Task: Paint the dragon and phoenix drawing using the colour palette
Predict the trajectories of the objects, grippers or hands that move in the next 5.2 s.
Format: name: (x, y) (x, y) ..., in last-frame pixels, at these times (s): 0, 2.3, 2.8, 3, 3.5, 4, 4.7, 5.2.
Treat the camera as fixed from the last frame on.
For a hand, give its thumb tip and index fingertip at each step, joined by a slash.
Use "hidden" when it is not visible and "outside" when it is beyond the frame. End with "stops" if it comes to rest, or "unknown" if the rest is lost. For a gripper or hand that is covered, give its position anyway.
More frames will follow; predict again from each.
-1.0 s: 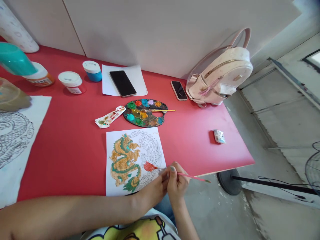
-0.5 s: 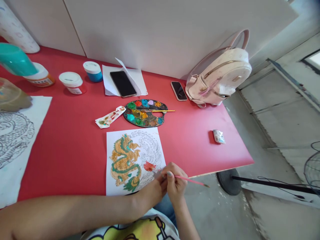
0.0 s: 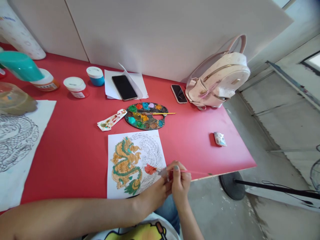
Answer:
pink paintbrush: (183, 171) (157, 120) (158, 120) (162, 119) (175, 158) (172, 170) stops
right hand: (175, 163)/(166, 173) (159, 122)/(151, 119) (160, 121)/(151, 119) (163, 120)/(156, 121) (172, 154)/(165, 157) (166, 168)/(158, 172) stops

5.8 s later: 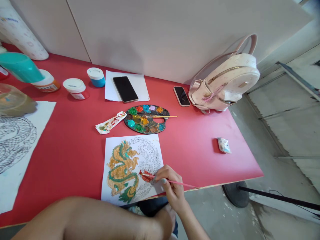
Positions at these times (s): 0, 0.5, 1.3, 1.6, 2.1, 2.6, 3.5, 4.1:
right hand: (164, 179)/(155, 183) (165, 178)/(155, 181) (166, 178)/(156, 183) (166, 177)/(156, 180) (168, 178)/(156, 183) (166, 179)/(155, 182) (168, 176)/(157, 183) (172, 172)/(160, 182)

